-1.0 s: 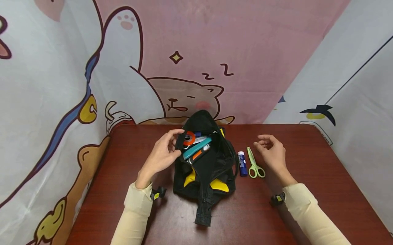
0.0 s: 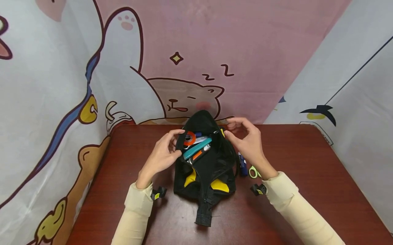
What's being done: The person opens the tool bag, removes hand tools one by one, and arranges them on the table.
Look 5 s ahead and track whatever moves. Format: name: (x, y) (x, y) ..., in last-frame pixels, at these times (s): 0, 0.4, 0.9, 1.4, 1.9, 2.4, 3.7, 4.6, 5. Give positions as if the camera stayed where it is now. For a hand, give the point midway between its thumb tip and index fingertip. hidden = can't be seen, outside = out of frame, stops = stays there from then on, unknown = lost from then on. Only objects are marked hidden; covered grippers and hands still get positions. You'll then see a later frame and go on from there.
right hand: (231, 127) (216, 128) (206, 133) (200, 138) (198, 144) (198, 149) stops

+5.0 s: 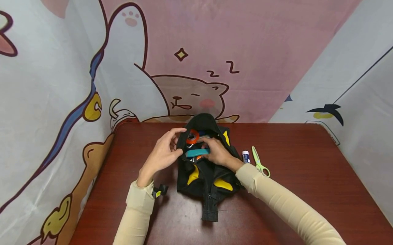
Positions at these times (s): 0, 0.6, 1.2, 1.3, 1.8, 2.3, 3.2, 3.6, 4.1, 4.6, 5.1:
teal utility knife: (199, 152) (200, 151) (201, 148) (201, 148) (204, 148) (209, 142) (241, 134) (254, 137) (264, 144) (267, 152) (269, 156)
right hand: (203, 149) (205, 148) (207, 145) (208, 145) (210, 145) (215, 139) (247, 133) (259, 135) (272, 143) (275, 152) (275, 156)

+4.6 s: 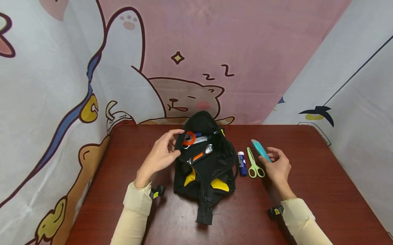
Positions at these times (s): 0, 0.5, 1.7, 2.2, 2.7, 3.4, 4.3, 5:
teal utility knife: (262, 152) (263, 156) (265, 163) stops
right hand: (270, 153) (269, 156) (274, 150) (263, 138) (244, 132) (214, 130) (196, 147) (198, 153)

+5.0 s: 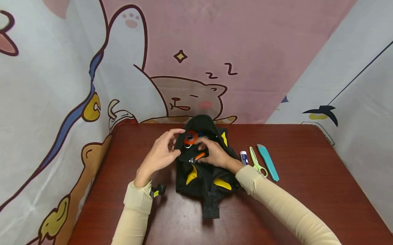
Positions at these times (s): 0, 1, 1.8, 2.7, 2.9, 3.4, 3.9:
orange and black utility knife: (200, 156) (201, 156) (200, 155) (202, 148) (204, 145) (212, 137) (231, 135)
right hand: (201, 152) (202, 153) (203, 151) (205, 144) (207, 138) (218, 129) (240, 125)

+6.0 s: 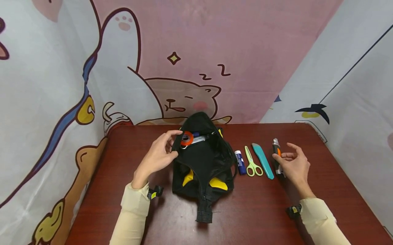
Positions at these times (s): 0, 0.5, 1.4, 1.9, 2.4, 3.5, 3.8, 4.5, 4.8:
right hand: (287, 149) (284, 150) (280, 152) (281, 151) (278, 144) (235, 124) (226, 123) (210, 112) (203, 116)

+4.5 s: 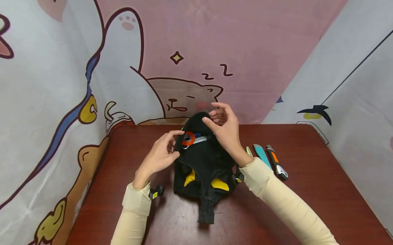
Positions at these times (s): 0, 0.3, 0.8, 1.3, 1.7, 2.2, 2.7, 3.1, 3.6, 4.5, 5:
orange tape roll: (189, 139) (189, 139) (189, 139) (189, 138) (189, 139) (189, 139) (189, 139) (189, 139) (189, 141) (195, 152) (196, 152)
right hand: (212, 112) (205, 116) (196, 129) (194, 134) (195, 135) (193, 138) (192, 139) (191, 139) (192, 140) (196, 145) (199, 150)

